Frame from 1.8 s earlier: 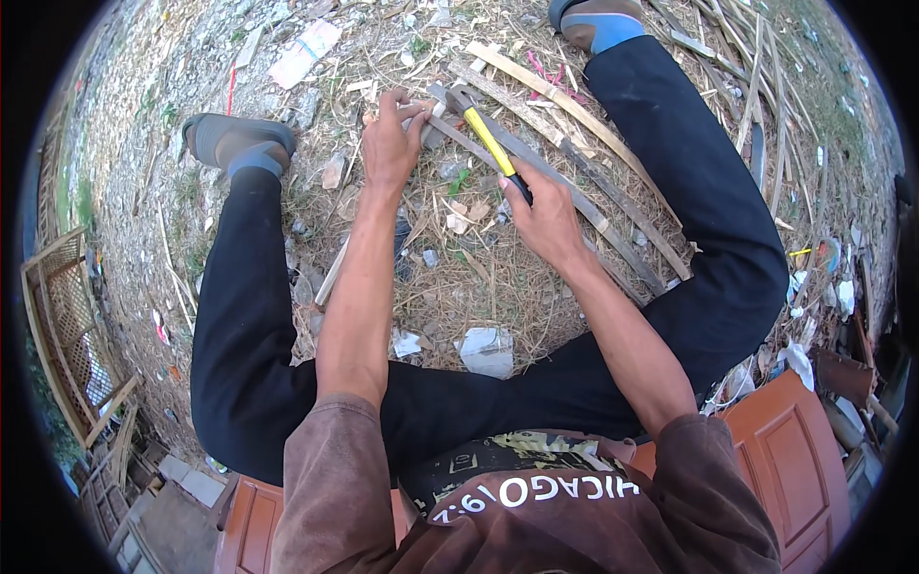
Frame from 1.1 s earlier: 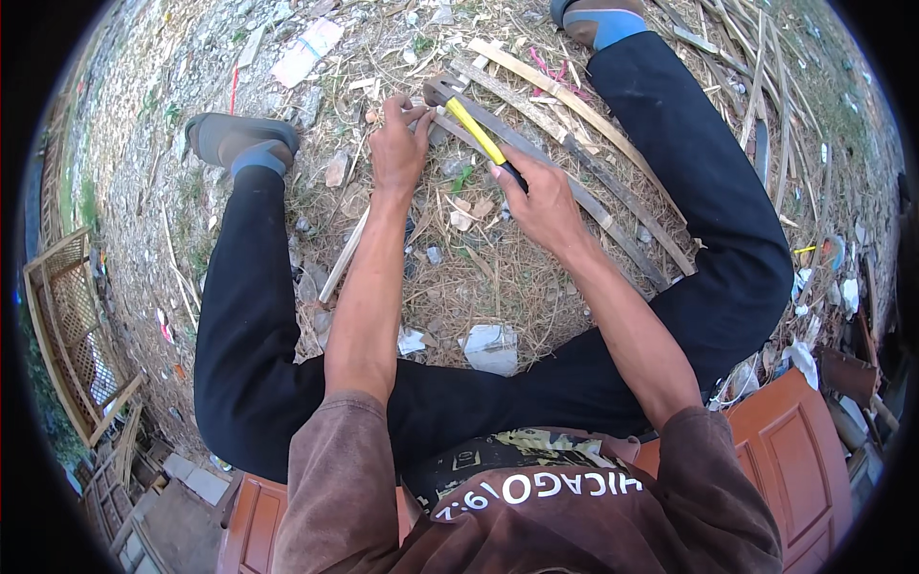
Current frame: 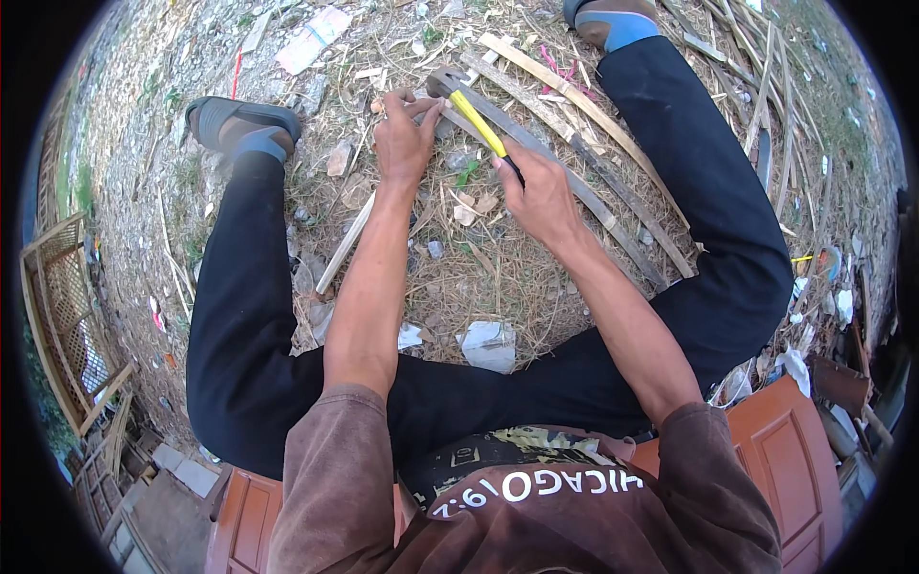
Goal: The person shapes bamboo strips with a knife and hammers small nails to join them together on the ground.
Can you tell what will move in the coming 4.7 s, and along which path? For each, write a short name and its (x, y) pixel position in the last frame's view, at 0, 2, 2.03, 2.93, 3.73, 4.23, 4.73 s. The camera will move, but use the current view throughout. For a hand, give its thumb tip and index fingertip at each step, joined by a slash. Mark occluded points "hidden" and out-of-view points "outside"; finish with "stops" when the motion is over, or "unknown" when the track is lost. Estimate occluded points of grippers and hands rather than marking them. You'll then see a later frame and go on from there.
claw hammer with yellow and black handle: (478, 125) (485, 122) (488, 113) (528, 124) (508, 123) (506, 123) (487, 124)
thin grey-brown bamboo strip: (482, 141) (487, 147) (486, 143) (505, 154) (507, 153) (509, 155) (496, 150)
left hand: (440, 106)/(408, 96) (442, 110)/(407, 105) (443, 108)/(408, 103) (438, 121)/(419, 103) (468, 133)/(424, 101) (481, 133)/(430, 100) (466, 132)/(418, 100)
right hand: (502, 164)/(507, 140) (509, 153)/(510, 139) (509, 152)/(509, 137) (523, 173)/(543, 158) (524, 172)/(537, 152) (523, 172)/(535, 151) (519, 171)/(529, 152)

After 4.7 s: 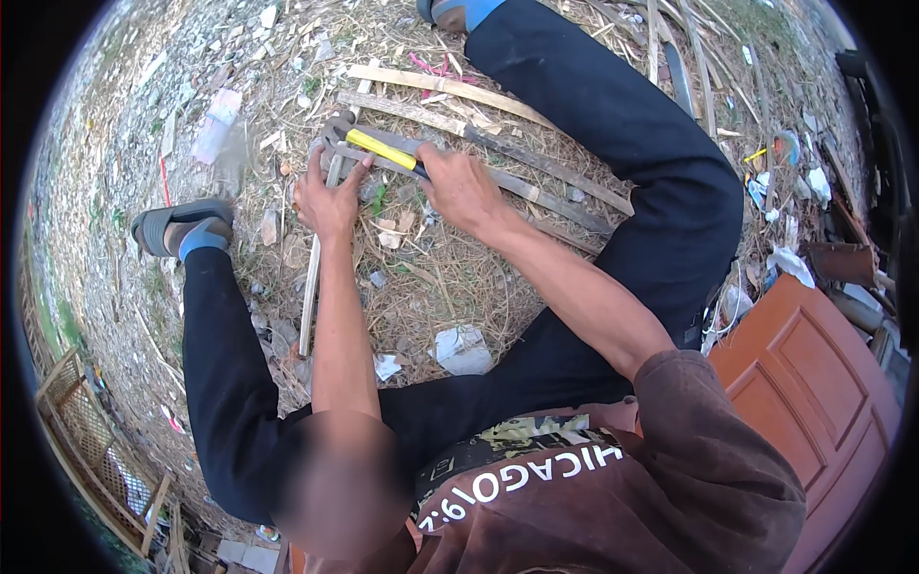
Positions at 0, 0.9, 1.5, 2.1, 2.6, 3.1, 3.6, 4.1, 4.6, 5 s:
claw hammer with yellow and black handle: (382, 149) (366, 155) (370, 153) (399, 159) (414, 156) (390, 133) (377, 141) (375, 120) (376, 123) (379, 106)
thin grey-brown bamboo strip: (402, 169) hidden hidden (407, 182) (425, 177) (414, 168) (411, 166) (422, 168) (425, 168) (440, 172)
left hand: (371, 163)/(321, 150) (329, 151)/(295, 140) (325, 154)/(289, 143) (351, 169)/(309, 155) (377, 161)/(329, 155) (385, 160)/(337, 155) stops
right hand: (427, 181)/(430, 160) (394, 175)/(401, 165) (389, 174)/(399, 158) (445, 191)/(436, 171) (447, 189)/(451, 168) (417, 162)/(420, 148) (410, 165)/(413, 148) (403, 154)/(406, 137) (407, 151)/(407, 134) (405, 146)/(405, 126)

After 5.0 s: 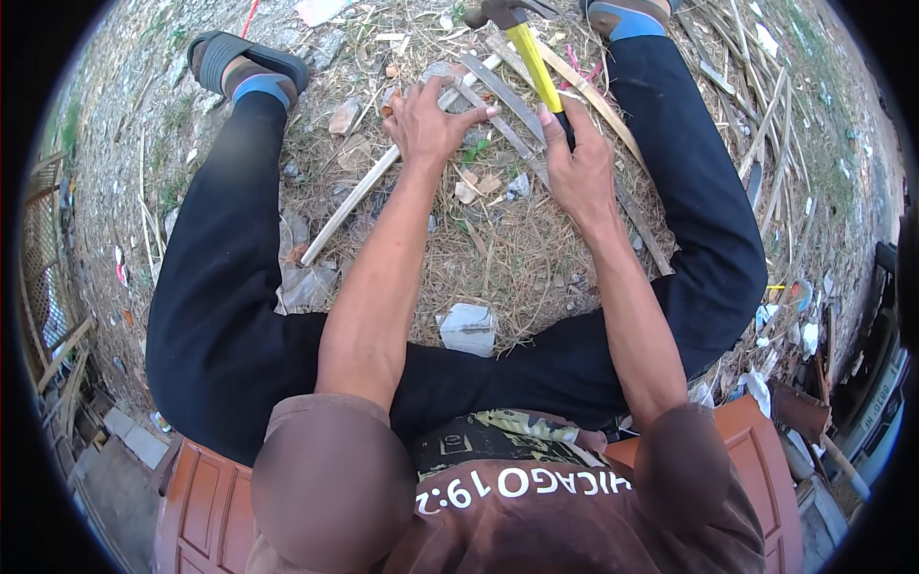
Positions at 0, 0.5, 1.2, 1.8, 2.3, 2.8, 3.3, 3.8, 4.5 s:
claw hammer with yellow and black handle: (537, 72) (520, 97) (518, 99) (514, 105) (500, 107) (515, 122) (530, 104) (521, 114) (520, 114)
thin grey-brown bamboo strip: (533, 159) (523, 154) (524, 150) (520, 149) (514, 139) (520, 145) (522, 142) (515, 140) (511, 136)
right hand: (540, 120)/(545, 103) (535, 129)/(541, 117) (532, 123)/(532, 123) (529, 130)/(522, 134) (524, 144)/(530, 130) (528, 151)/(535, 132) (526, 144)/(534, 128) (522, 159)/(533, 144) (513, 153)/(526, 145)

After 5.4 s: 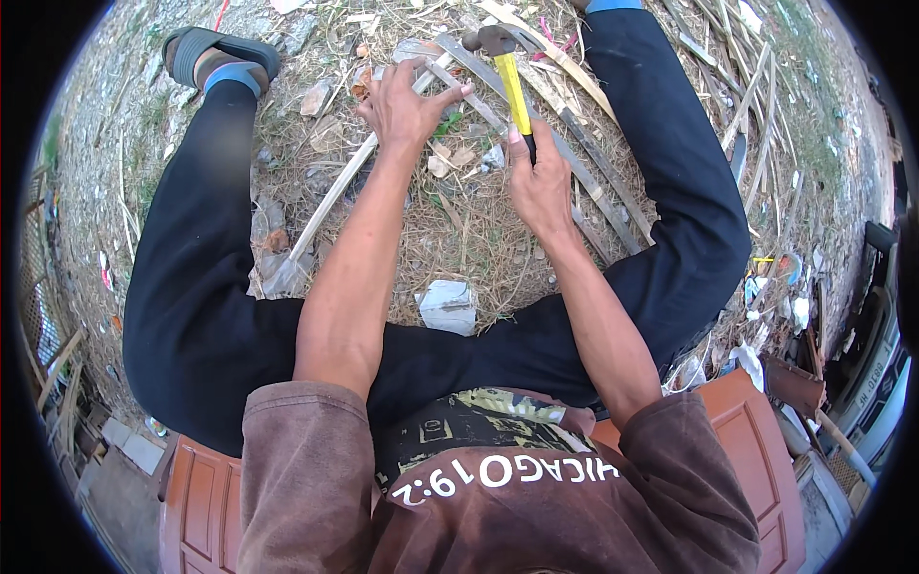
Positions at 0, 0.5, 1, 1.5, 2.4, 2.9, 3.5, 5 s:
claw hammer with yellow and black handle: (515, 96) (521, 89) (501, 83) (464, 73) (472, 102) (500, 108) (506, 111) (508, 113)
thin grey-brown bamboo strip: (497, 123) (507, 136) (504, 115) (437, 79) (473, 127) (503, 131) (509, 138) (515, 146)
left hand: (471, 96)/(419, 65) (469, 96)/(416, 61) (421, 95)/(415, 74) (403, 86)/(397, 69) (414, 93)/(398, 79) (455, 95)/(421, 55) (465, 96)/(425, 61) (464, 94)/(421, 60)
right hand: (511, 135)/(521, 126) (524, 151)/(546, 123) (523, 142)/(537, 116) (499, 131)/(499, 117) (504, 156)/(503, 140) (526, 162)/(530, 145) stops

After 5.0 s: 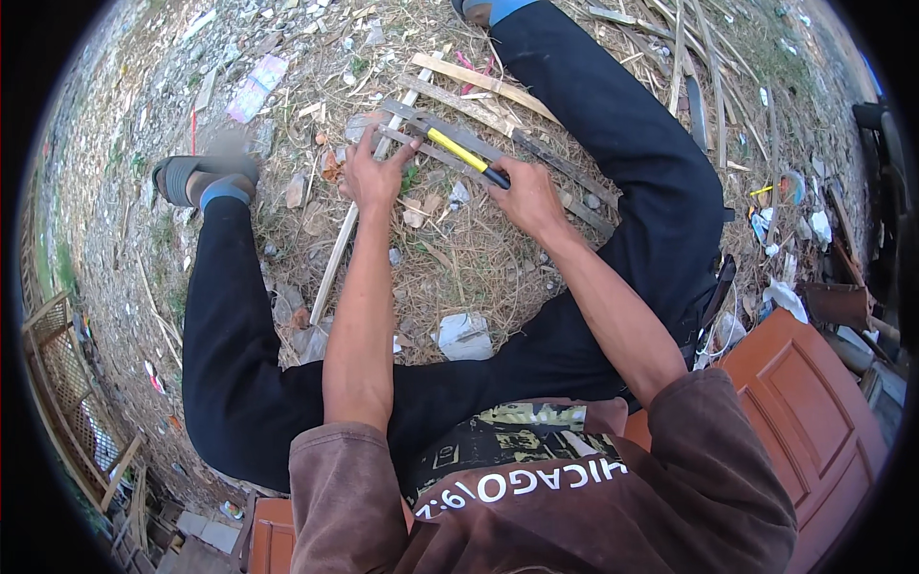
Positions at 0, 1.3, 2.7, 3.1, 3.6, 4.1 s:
claw hammer with yellow and black handle: (458, 151) (451, 146) (438, 147) (428, 152) (426, 150) (438, 136)
thin grey-brown bamboo strip: (477, 177) (459, 169) (447, 158) (442, 161) (436, 158) (448, 157)
right hand: (491, 187)/(493, 172) (478, 179)/(485, 173) (450, 174)/(460, 163) (447, 179)/(458, 171) (443, 178)/(457, 174) (446, 173)/(461, 167)

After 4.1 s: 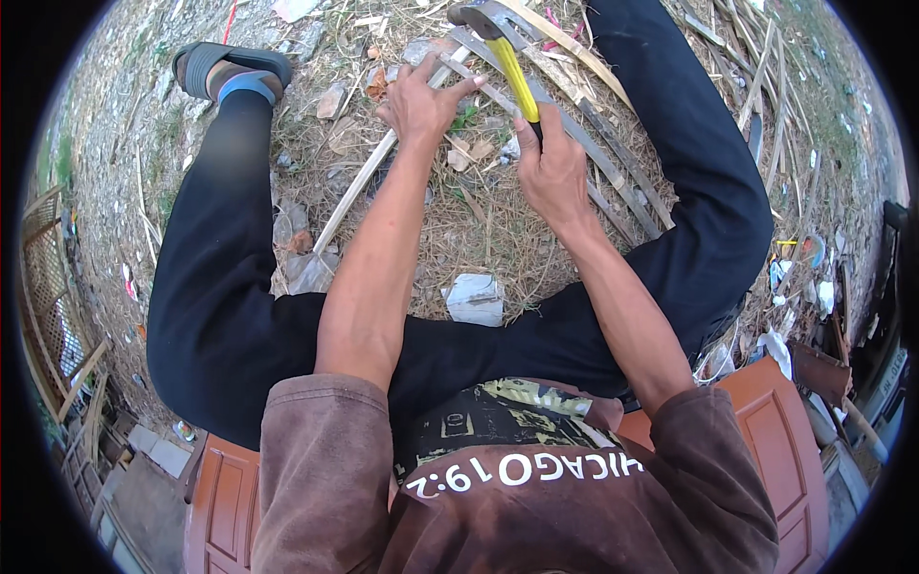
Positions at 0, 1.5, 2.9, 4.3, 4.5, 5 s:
claw hammer with yellow and black handle: (517, 80) (585, 29) outside hidden hidden hidden
thin grey-brown bamboo strip: (508, 108) (553, 88) (590, 117) (615, 121) (650, 129) (671, 147)
left hand: (486, 83)/(437, 56) outside outside (608, 9)/outside (657, 29)/(658, 1) (704, 50)/(701, 30)
right hand: (515, 121)/(530, 120) (575, 71)/(577, 72) unknown

